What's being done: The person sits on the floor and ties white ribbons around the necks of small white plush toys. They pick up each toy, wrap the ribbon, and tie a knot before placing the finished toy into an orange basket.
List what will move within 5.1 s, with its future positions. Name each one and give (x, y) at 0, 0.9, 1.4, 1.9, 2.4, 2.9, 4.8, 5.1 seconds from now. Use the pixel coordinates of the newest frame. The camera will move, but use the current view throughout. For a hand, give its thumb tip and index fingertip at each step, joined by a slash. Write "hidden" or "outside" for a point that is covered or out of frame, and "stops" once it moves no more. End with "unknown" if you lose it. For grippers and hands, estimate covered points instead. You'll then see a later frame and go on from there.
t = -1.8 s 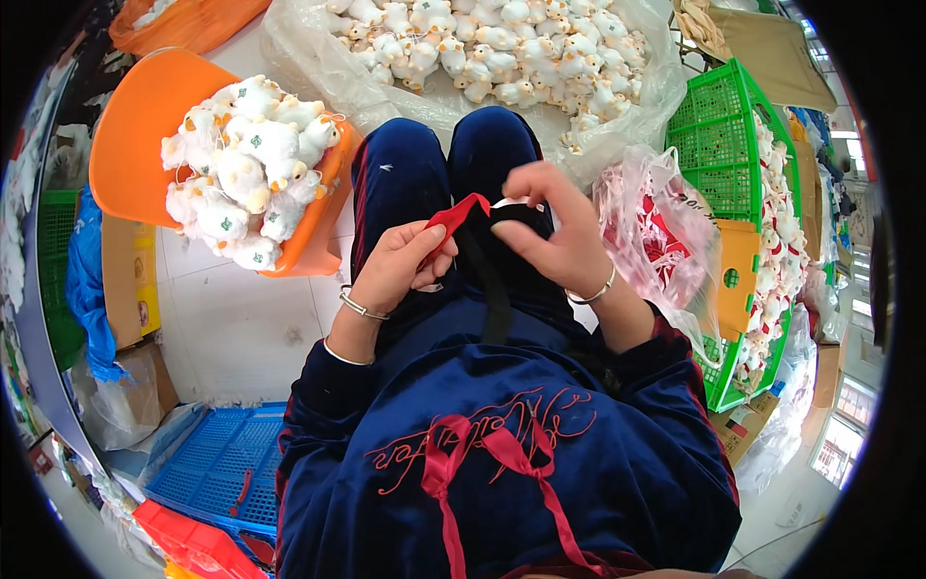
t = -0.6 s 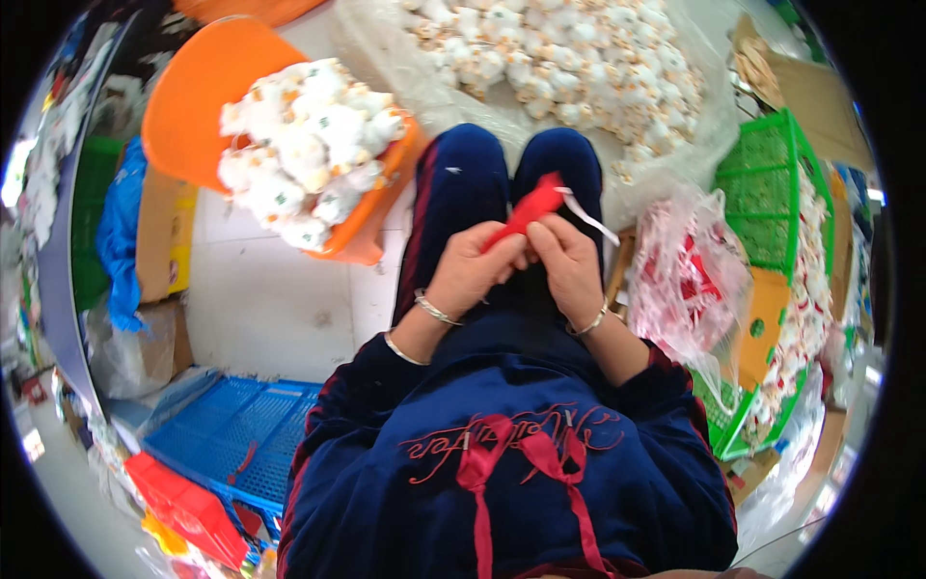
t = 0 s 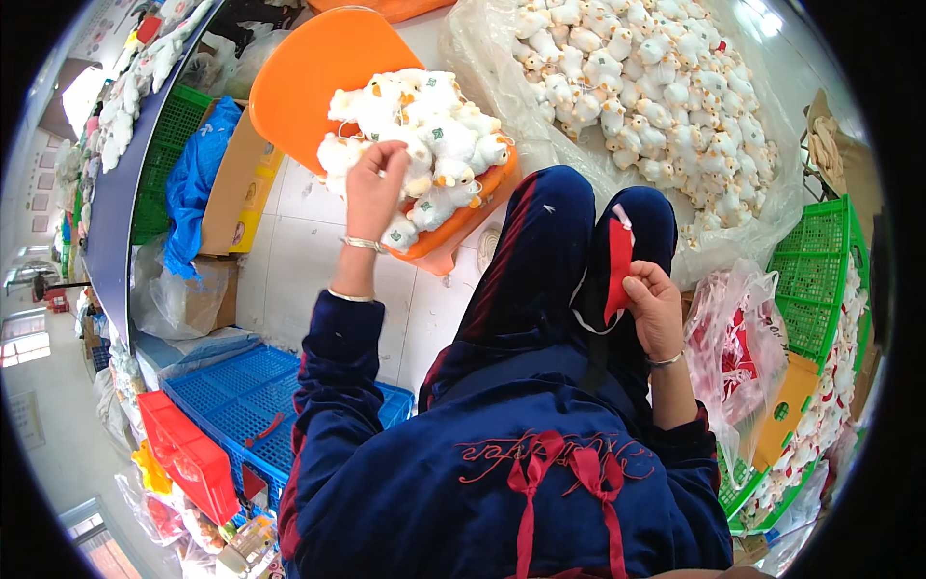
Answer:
red cape with white ribbon ties: (619, 263) (615, 274) (650, 263) (560, 330) (582, 333) (587, 335) hidden (606, 318)
small white plush sheep: (447, 156) (461, 128) (540, 230) (574, 361) (576, 354) (581, 353) (586, 317) (587, 319)
left hand: (402, 154)/(404, 148) (478, 177)/(467, 144) (525, 276)/(530, 232) (549, 404)/(577, 358) (551, 357)/(573, 339) (553, 349)/(572, 339) (570, 322)/(554, 310) (572, 325)/(557, 314)
right hand: (627, 276)/(629, 272) (622, 283)/(625, 284) (656, 261)/(657, 268) (573, 349)/(574, 343) (590, 348)/(588, 340) (599, 356)/(597, 348) (603, 325)/(607, 323) (613, 321)/(615, 320)

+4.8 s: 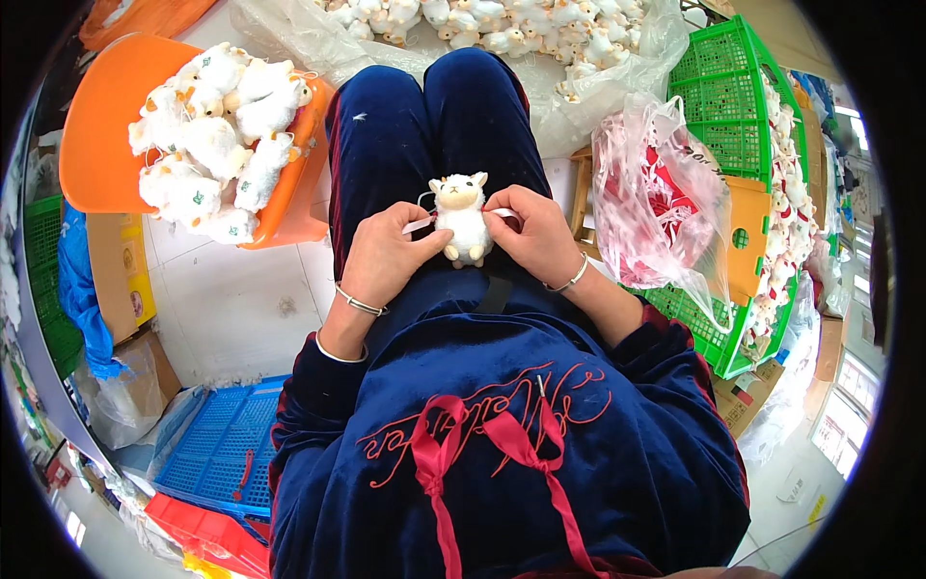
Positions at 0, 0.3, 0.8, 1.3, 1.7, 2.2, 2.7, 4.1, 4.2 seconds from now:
red cape with white ribbon ties: hidden (487, 209) (486, 211) (467, 211) (477, 205) (456, 200) (461, 198) (477, 203) (477, 203)
left hand: (446, 231)/(425, 225) (449, 233)/(431, 228) (458, 228)/(450, 223) (452, 220)/(451, 214) (464, 206)/(465, 205) (476, 209)/(476, 204) (475, 205)/(475, 198) stops
right hand: (486, 219)/(491, 214) (496, 210)/(499, 207) (483, 218)/(481, 207) (464, 216)/(459, 205) (477, 213)/(473, 204) (474, 200)/(470, 190) (486, 181)/(483, 178) (491, 199)/(494, 193) (491, 196)/(496, 193)

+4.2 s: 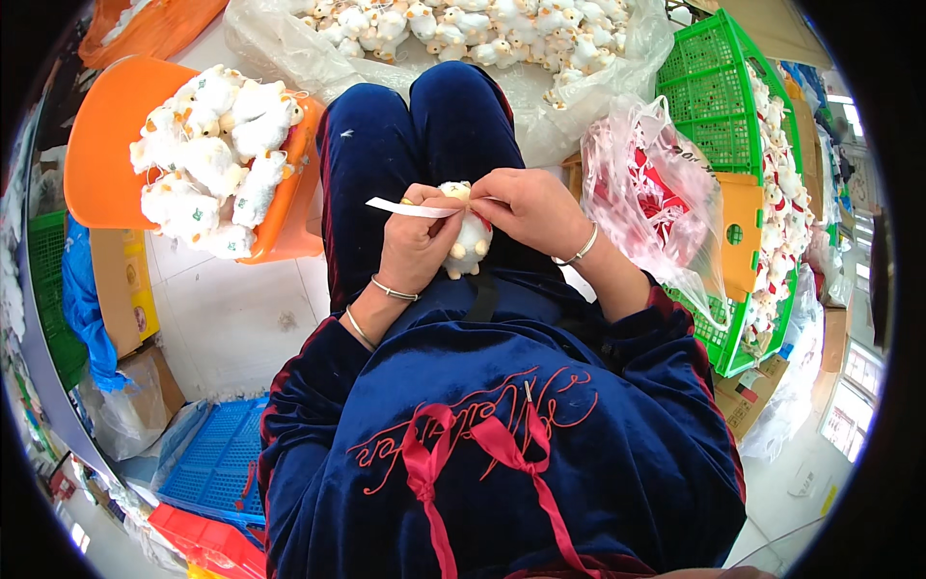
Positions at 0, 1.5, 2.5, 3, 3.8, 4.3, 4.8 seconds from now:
red cape with white ribbon ties: (463, 213) (460, 226) (478, 218) (476, 214) (473, 218) (467, 226) (441, 239)
left hand: (459, 216)/(462, 205) (463, 218)/(460, 208) (461, 222)/(461, 215) (460, 225)/(459, 216) (462, 229)/(462, 219) (435, 240)/(435, 233) (451, 233)/(447, 222)
right hand: (476, 205)/(481, 202) (467, 209)/(466, 197) (479, 211)/(484, 202) (500, 201)/(495, 204) (467, 196)/(471, 194) (480, 180)/(482, 184) (447, 234)/(444, 212)

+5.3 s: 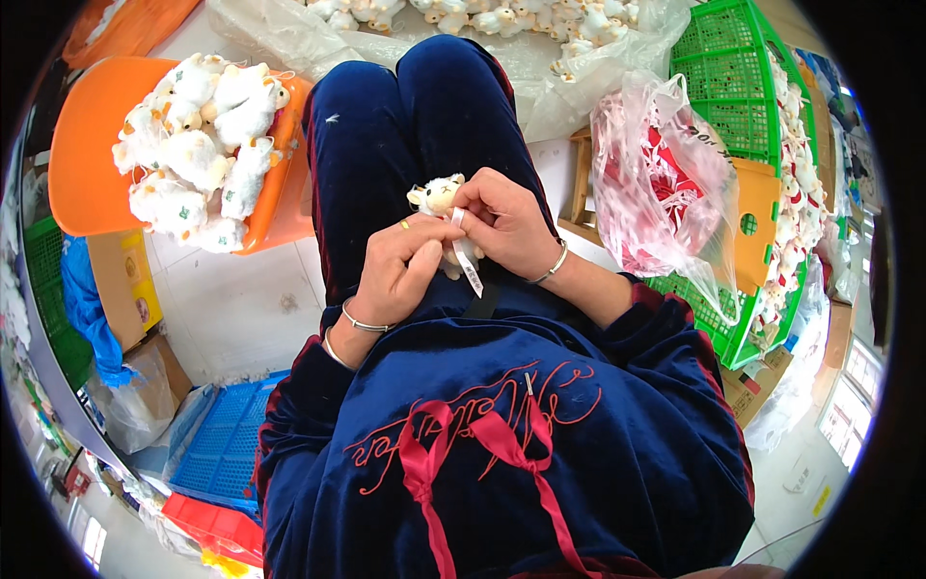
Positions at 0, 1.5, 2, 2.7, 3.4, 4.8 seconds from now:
red cape with white ribbon ties: (459, 221) hidden (476, 213) (488, 210) (490, 206) (498, 206)
small white plush sheep: (451, 226) (456, 223) (459, 221) (472, 217) (476, 218) (484, 219)
left hand: (448, 245)/(455, 231) (450, 218)/(449, 217) (461, 213)/(462, 201) (474, 211)/(474, 209) (475, 215)/(476, 210) (490, 213)/(489, 211)
right hand: (456, 217)/(460, 210) (458, 202)/(465, 204) (466, 199)/(468, 202) (496, 201)/(506, 203) (515, 193)/(512, 221) (501, 212)/(496, 206)

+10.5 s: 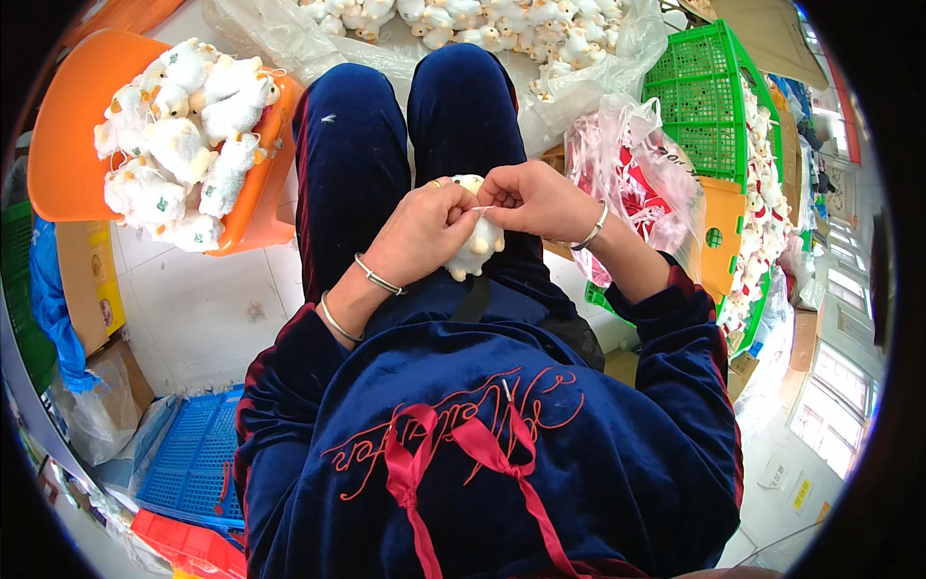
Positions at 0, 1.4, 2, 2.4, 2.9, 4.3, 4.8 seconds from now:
red cape with white ribbon ties: (482, 210) (475, 222) (471, 219) (462, 223) (469, 222) (465, 220) (462, 218)
left hand: (478, 216)/(467, 215) (467, 222)/(471, 213) (467, 227)/(454, 220) (443, 220)/(440, 224) (464, 235)/(451, 235) (452, 227)/(448, 216) (459, 225)/(449, 218)
right hand: (486, 216)/(485, 210) (479, 226)/(483, 219) (482, 225)/(485, 213) (503, 217)/(497, 203) (489, 215)/(493, 219) (463, 229)/(486, 215) (472, 225)/(482, 205)

